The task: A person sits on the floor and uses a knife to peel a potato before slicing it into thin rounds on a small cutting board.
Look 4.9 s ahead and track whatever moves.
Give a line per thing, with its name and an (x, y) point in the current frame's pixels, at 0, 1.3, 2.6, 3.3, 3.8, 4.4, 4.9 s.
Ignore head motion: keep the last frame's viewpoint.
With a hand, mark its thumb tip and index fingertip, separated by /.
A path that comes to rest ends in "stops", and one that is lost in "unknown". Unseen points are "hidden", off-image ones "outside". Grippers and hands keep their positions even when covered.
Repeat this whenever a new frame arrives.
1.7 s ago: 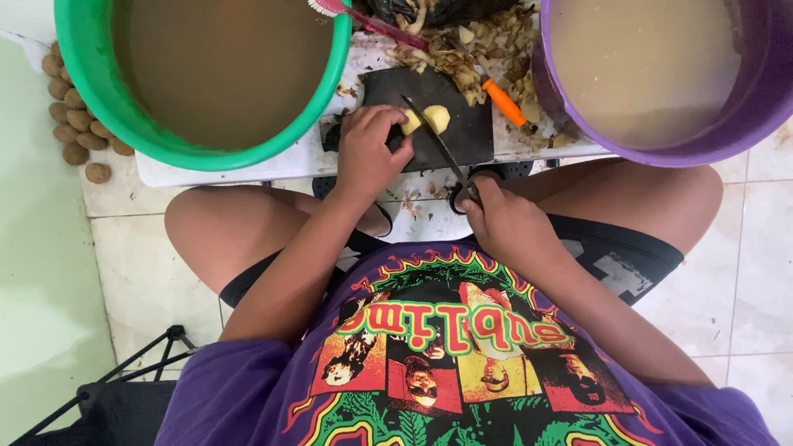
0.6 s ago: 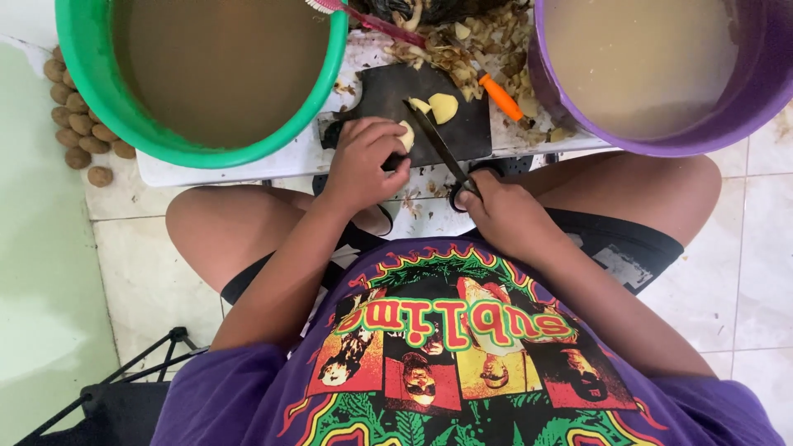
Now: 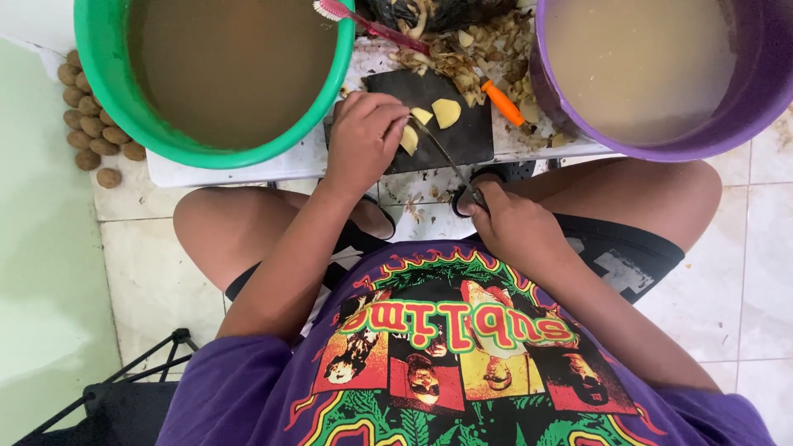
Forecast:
kitchen knife with dark blade: (451, 162) (452, 162) (451, 167) (449, 171) (444, 167) (448, 169) (453, 179)
left hand: (406, 117)/(408, 113) (411, 150)/(400, 133) (396, 150)/(408, 133) (416, 152)/(417, 142) (422, 153)/(419, 151) stops
right hand: (473, 208)/(482, 190) (476, 210)/(484, 193) (471, 211)/(479, 194) (469, 210)/(477, 196) (466, 210)/(473, 194) (475, 213)/(480, 196) (481, 223)/(488, 208)

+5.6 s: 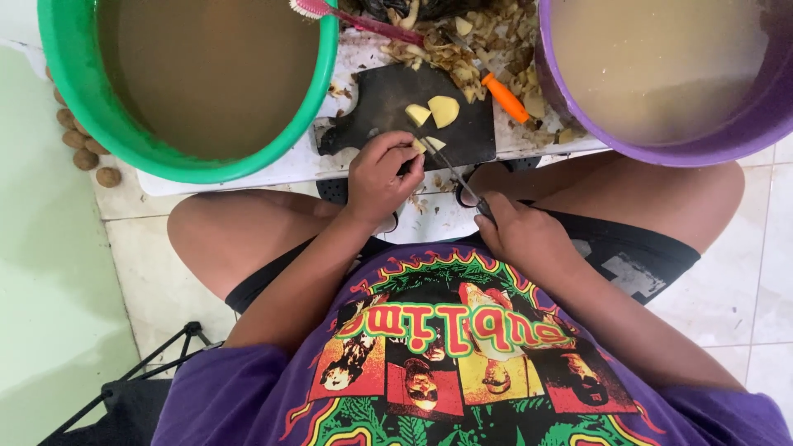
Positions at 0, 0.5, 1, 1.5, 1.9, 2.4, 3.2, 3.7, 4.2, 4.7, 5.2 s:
kitchen knife with dark blade: (456, 176) (452, 176) (451, 178) (450, 183) (452, 185) (457, 184) (454, 187) (464, 192) (470, 185) (452, 174) (438, 168)
peeled potato chunk: (418, 146) (419, 147) (417, 146) (418, 146) (416, 149) (415, 146) (417, 146) (422, 146) (419, 145) (396, 135) (397, 133)
left hand: (421, 152)/(417, 152) (421, 153)/(417, 151) (419, 152)/(416, 152) (421, 153)/(416, 152) (419, 154)/(414, 154) (418, 154)/(414, 154) (417, 153)/(414, 154) (420, 154)/(421, 144) (409, 149)/(414, 144) (378, 134)/(388, 129) (381, 144)/(392, 139)
right hand: (479, 220)/(491, 204) (479, 221)/(487, 201) (476, 224)/(487, 204) (475, 227)/(487, 211) (479, 224)/(497, 218) (487, 228)/(498, 219) (475, 227)/(487, 213) (488, 224)/(501, 216) (504, 228)/(512, 206) (479, 221)/(486, 201) (464, 211)/(474, 196)

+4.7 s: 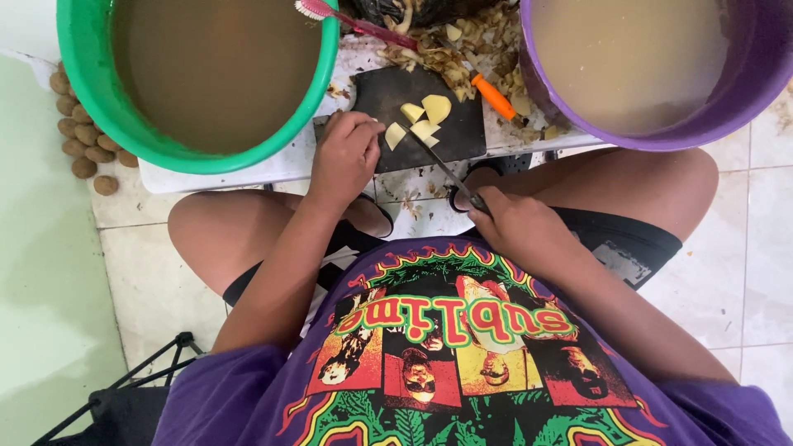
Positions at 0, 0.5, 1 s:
right hand: (475, 217)/(482, 199) (460, 208)/(470, 195) (462, 204)/(470, 196)

